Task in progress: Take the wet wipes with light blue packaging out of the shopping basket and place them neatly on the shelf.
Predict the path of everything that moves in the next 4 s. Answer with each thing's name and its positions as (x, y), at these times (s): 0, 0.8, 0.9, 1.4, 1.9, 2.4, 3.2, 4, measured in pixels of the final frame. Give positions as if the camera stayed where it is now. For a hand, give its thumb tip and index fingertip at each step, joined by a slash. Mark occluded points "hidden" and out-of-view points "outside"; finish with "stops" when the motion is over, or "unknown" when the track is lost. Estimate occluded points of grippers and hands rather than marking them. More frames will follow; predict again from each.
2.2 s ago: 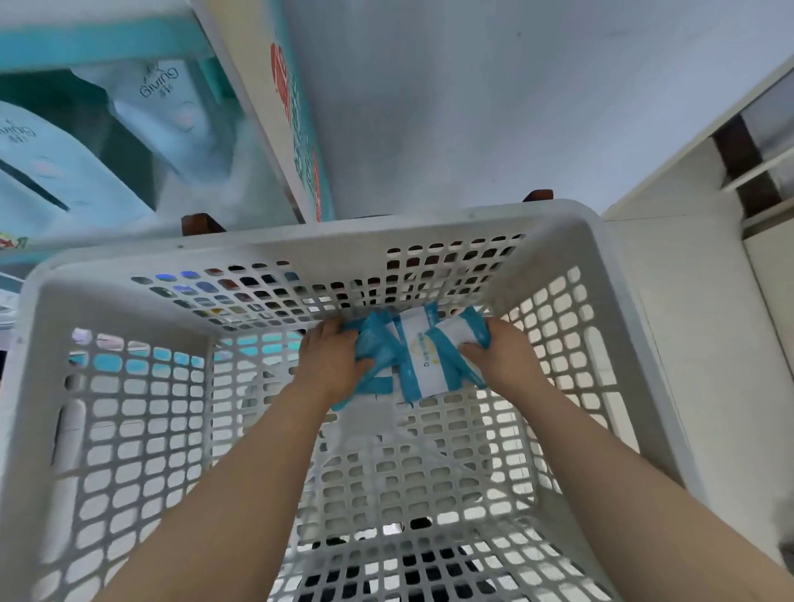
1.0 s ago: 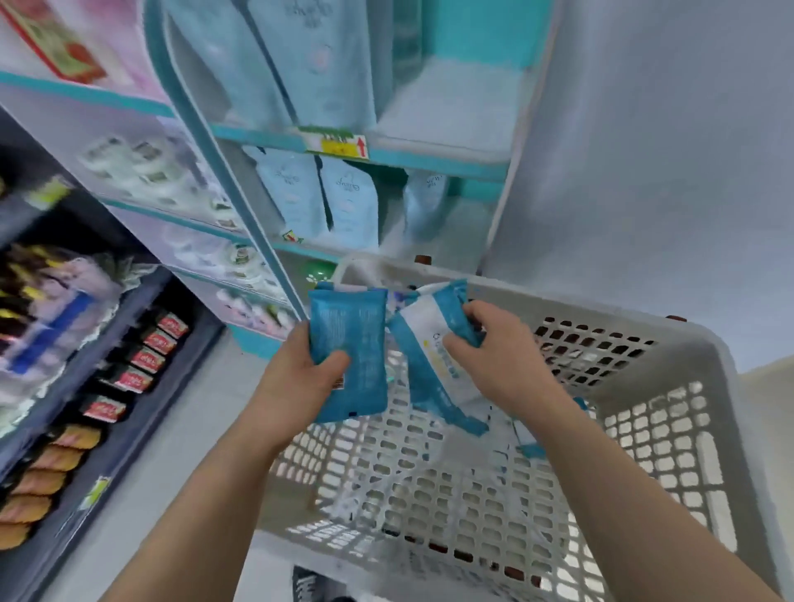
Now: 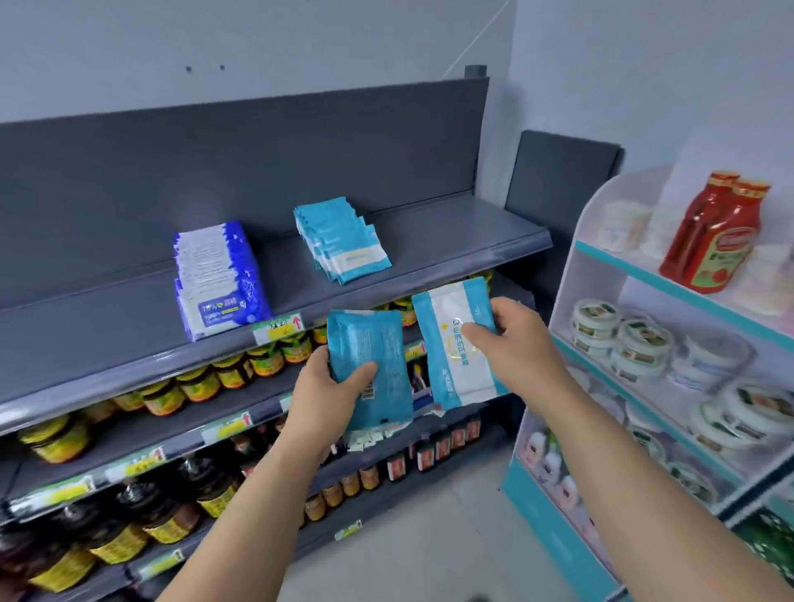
light blue wet wipes pack: (371, 369) (365, 247) (369, 244) (378, 238) (385, 238) (373, 235) (383, 254) (353, 242)
bunch of light blue wet wipes packs: (460, 343) (393, 239) (392, 236) (401, 227) (408, 226) (400, 225) (416, 239) (405, 246)
left hand: (374, 359)/(358, 350) (356, 239)/(362, 241) (350, 239)/(355, 237) (338, 235)/(341, 237) (348, 255)/(348, 235) (360, 238)/(371, 257) (349, 259)/(365, 250) (361, 250)/(319, 235)
right hand: (467, 323)/(467, 321) (390, 229)/(389, 226) (391, 226)/(390, 223) (399, 216)/(398, 214) (407, 217)/(405, 216) (399, 219)/(395, 217) (416, 229)/(412, 227) (403, 236)/(402, 234)

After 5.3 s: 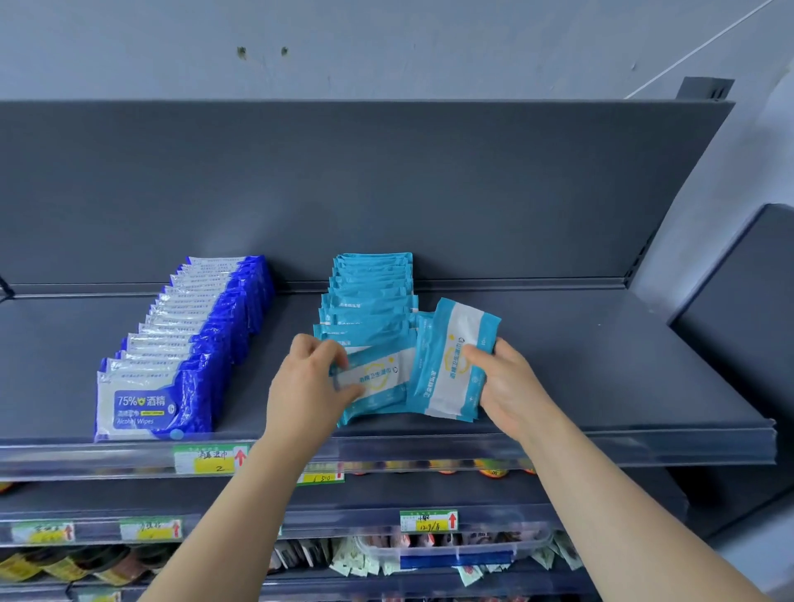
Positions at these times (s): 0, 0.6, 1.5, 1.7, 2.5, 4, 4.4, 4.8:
light blue wet wipes pack: (373, 376) (349, 384) hidden hidden hidden hidden hidden hidden
bunch of light blue wet wipes packs: (455, 360) (435, 364) (412, 371) (381, 388) (366, 392) (370, 385) stops
left hand: (361, 385)/(344, 364) (371, 363)/(365, 357) (344, 385)/(315, 400) (342, 376)/(326, 404) (351, 355)/(336, 334) outside unknown
right hand: (460, 345)/(458, 336) (445, 352)/(433, 337) (425, 385)/(428, 358) (393, 400)/(401, 381) (359, 398)/(387, 325) unknown

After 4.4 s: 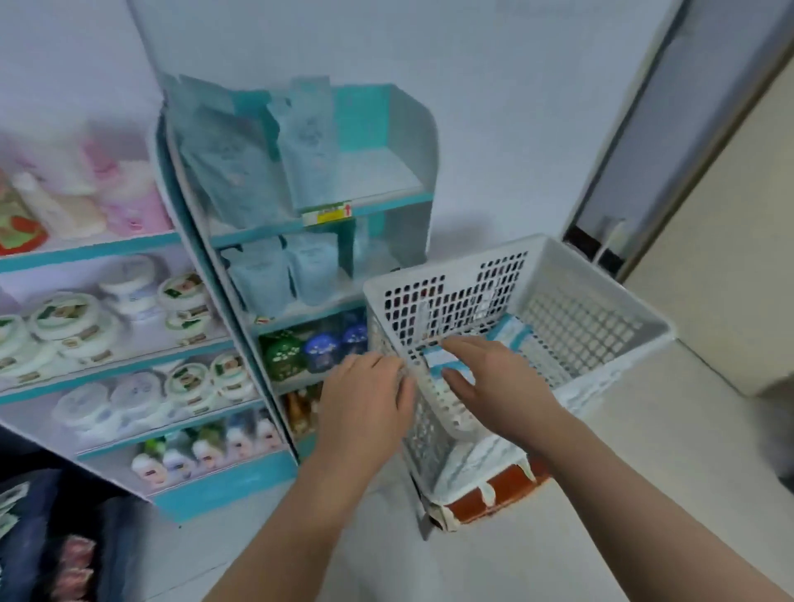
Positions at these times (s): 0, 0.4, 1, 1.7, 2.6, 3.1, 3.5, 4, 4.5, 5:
light blue wet wipes pack: (447, 361) (457, 356) (464, 352) (457, 354) (293, 356) outside outside outside hidden outside
light blue wet wipes pack: (509, 334) (509, 334) (510, 324) (511, 344) (364, 294) outside outside outside hidden outside
left hand: (408, 371)/(403, 376) (513, 319)/(501, 327) (461, 355)/(442, 340) (461, 355)/(450, 352) (298, 360)/(283, 352) outside unknown
right hand: (442, 364)/(438, 334) (550, 316)/(546, 307) (515, 320)/(507, 314) (508, 345)/(496, 335) (358, 274)/(353, 270) outside outside outside unknown

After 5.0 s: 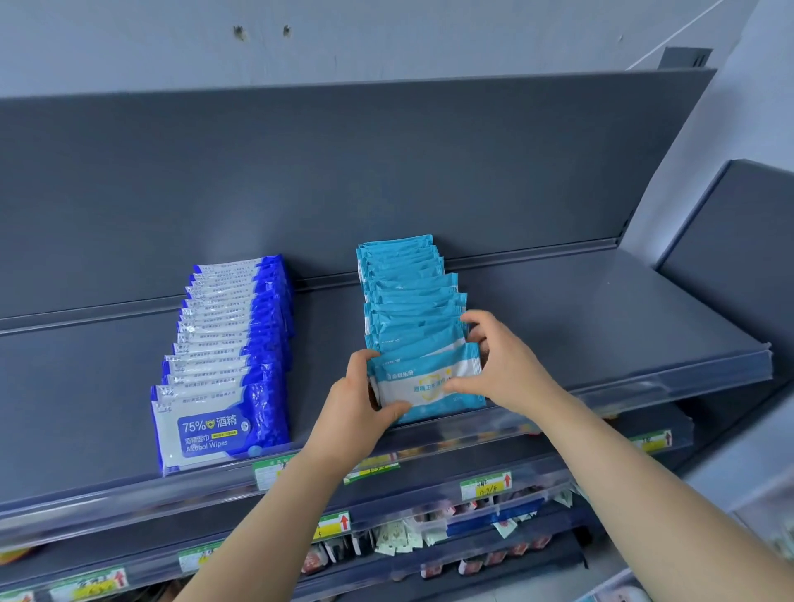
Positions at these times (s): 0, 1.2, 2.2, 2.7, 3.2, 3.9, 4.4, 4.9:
left hand: (407, 401)/(377, 351) (377, 313)/(353, 311) (377, 260)/(358, 266) (377, 283)/(377, 288) (360, 288)/(360, 297) (359, 291)/(358, 297) (359, 316)/(358, 320) (346, 307)/(353, 315)
right hand: (439, 386)/(455, 318) (443, 311)/(460, 285) (422, 263)/(417, 260) (430, 280)/(426, 278) (423, 279)/(416, 276) (438, 285)/(429, 287) (451, 298)/(450, 293) (455, 290)/(453, 293)

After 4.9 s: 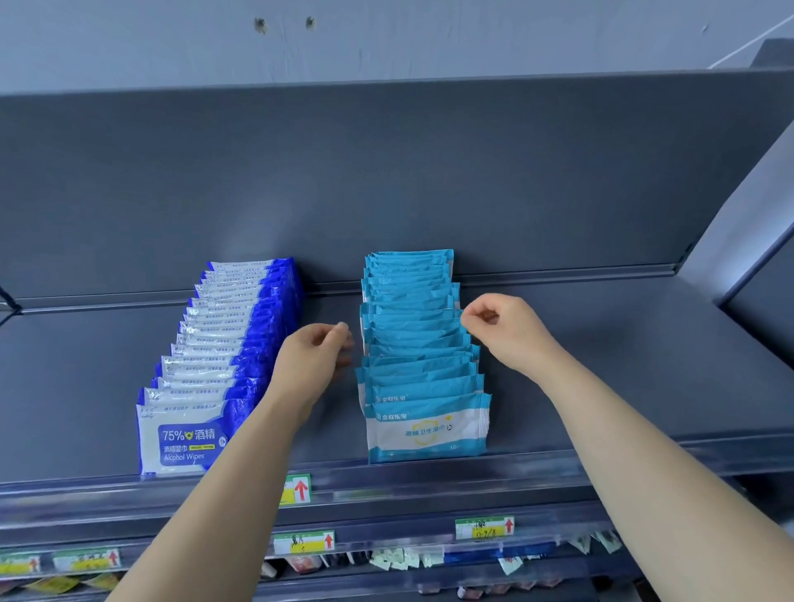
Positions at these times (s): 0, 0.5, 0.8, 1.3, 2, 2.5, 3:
left hand: (343, 324)/(351, 333) (374, 373)/(382, 376) (360, 354)/(359, 349) (399, 408)/(396, 369) (377, 294)/(391, 298) (380, 264)/(383, 265) (384, 340)/(358, 301)
right hand: (465, 316)/(462, 319) (468, 346)/(462, 347) (458, 357)/(470, 328) (436, 409)/(442, 350) (435, 296)/(420, 291) (422, 264)/(442, 256) (447, 306)/(454, 291)

